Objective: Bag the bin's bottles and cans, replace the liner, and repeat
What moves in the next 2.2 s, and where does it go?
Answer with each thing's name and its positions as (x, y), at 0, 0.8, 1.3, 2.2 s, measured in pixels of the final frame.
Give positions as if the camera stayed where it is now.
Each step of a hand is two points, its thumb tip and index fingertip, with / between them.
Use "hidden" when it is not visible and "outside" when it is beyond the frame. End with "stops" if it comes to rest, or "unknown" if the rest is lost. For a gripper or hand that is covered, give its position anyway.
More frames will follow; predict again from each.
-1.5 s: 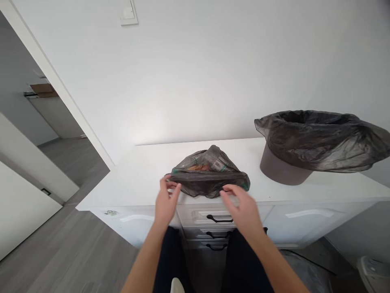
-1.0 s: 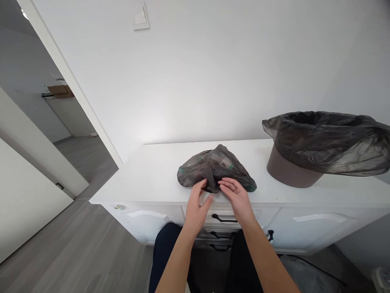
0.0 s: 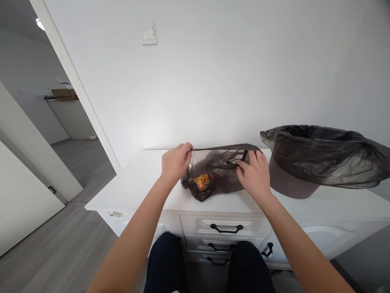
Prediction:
gray plastic trash bag: (219, 171) (222, 181) (229, 179) (229, 179)
clear plastic bottle with green cap: hidden (226, 202) (231, 201) (244, 204)
left hand: (188, 151)/(191, 150) (201, 171)/(209, 166) (210, 190)/(213, 178) (204, 173)/(202, 168)
right hand: (240, 165)/(235, 163) (274, 205)/(256, 195) (244, 200)/(231, 189) (249, 203)/(232, 196)

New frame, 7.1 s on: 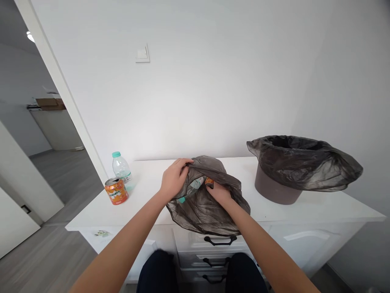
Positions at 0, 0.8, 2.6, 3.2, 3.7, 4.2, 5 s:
gray plastic trash bag: (206, 198) (184, 209) (184, 209) (184, 209) (184, 209) (194, 208) (201, 178)
orange soda can: (209, 182) (209, 193) (99, 207) stops
clear plastic bottle with green cap: (193, 188) hidden (197, 200) (136, 182) (137, 177) stops
left hand: (185, 168)/(194, 163) (211, 203)/(220, 182) outside unknown
right hand: (208, 186)/(210, 181) (212, 197)/(210, 192) (192, 193)/(192, 184) (127, 175)/(138, 168) (125, 181)/(146, 158) (223, 217)/(220, 192) (257, 188)/(251, 174)

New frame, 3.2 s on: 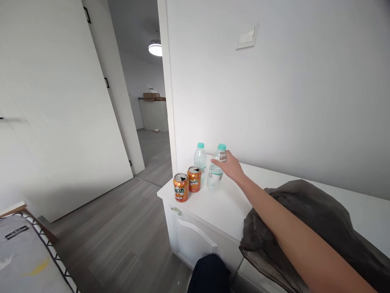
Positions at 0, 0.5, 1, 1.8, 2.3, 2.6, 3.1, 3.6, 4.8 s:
gray plastic trash bag: (308, 228) (308, 228) (297, 233) (334, 202) (327, 241) (370, 267) (302, 233) (302, 236) (305, 232)
right hand: (213, 159)/(220, 154) (213, 165)/(231, 146) (355, 276)/(358, 234) outside outside outside (309, 189)/(307, 179) (304, 193)/(303, 187) (319, 191)/(312, 185)

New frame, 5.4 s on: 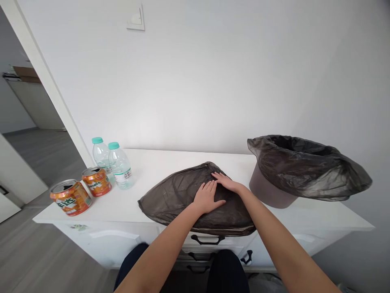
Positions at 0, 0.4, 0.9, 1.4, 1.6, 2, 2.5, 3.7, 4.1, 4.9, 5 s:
gray plastic trash bag: (198, 202) (206, 206) (198, 202) (199, 201) (198, 199) (185, 192) (181, 194) (178, 198) (179, 202) stops
left hand: (226, 201)/(219, 185) outside/(278, 283) (246, 254)/(252, 218) (249, 232)/(255, 220) (239, 220)/(242, 209) (167, 180)/(167, 175) (158, 184)/(160, 178) (176, 241)/(186, 215) (193, 195)/(194, 184) (146, 214)/(151, 198) (137, 213)/(143, 199)
right hand: (214, 180)/(211, 175) (223, 173)/(217, 170) (249, 226)/(248, 209) (279, 240)/(274, 228) (277, 246)/(272, 237) (248, 230)/(242, 224) (236, 203)/(231, 199) (195, 175)/(194, 169) (196, 176)/(194, 170) (201, 170)/(205, 166) (206, 168)/(209, 168)

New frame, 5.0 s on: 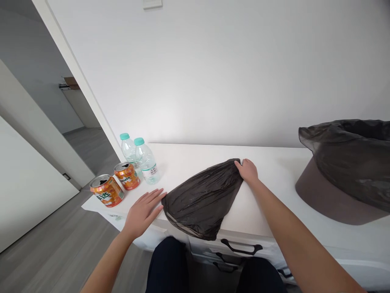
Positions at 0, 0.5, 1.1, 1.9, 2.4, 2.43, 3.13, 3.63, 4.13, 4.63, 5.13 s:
gray plastic trash bag: (204, 199) (208, 198) (194, 209) (200, 208) (197, 208) (196, 208) (197, 205) (196, 208) (191, 197) (181, 200) (186, 195)
left hand: (164, 208)/(169, 193) (162, 206)/(166, 195) (164, 206)/(166, 195) (202, 201)/(198, 187) (208, 201)/(199, 184) (208, 200)/(200, 185) (222, 232)/(209, 198) (184, 233)/(196, 222) (168, 194)/(170, 184) (193, 197)/(199, 185) (186, 196)/(182, 186)
right hand: (234, 161)/(236, 161) (238, 154)/(238, 151) (191, 213)/(180, 198) (199, 189)/(197, 178) (199, 188)/(197, 178) (199, 188)/(197, 178) (207, 180)/(204, 174) (234, 222)/(220, 196) (203, 184)/(208, 189) (204, 183)/(196, 178) (198, 192)/(197, 181)

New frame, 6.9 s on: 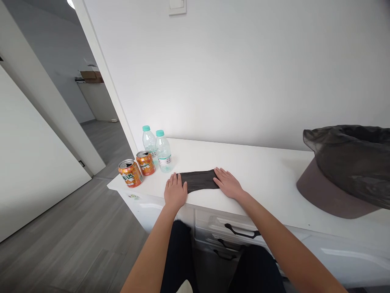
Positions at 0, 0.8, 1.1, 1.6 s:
left hand: (185, 182)/(179, 175) (216, 183)/(215, 173) (210, 178)/(207, 170) (206, 176)/(209, 170)
right hand: (214, 178)/(215, 170) (297, 226)/(289, 203) stops

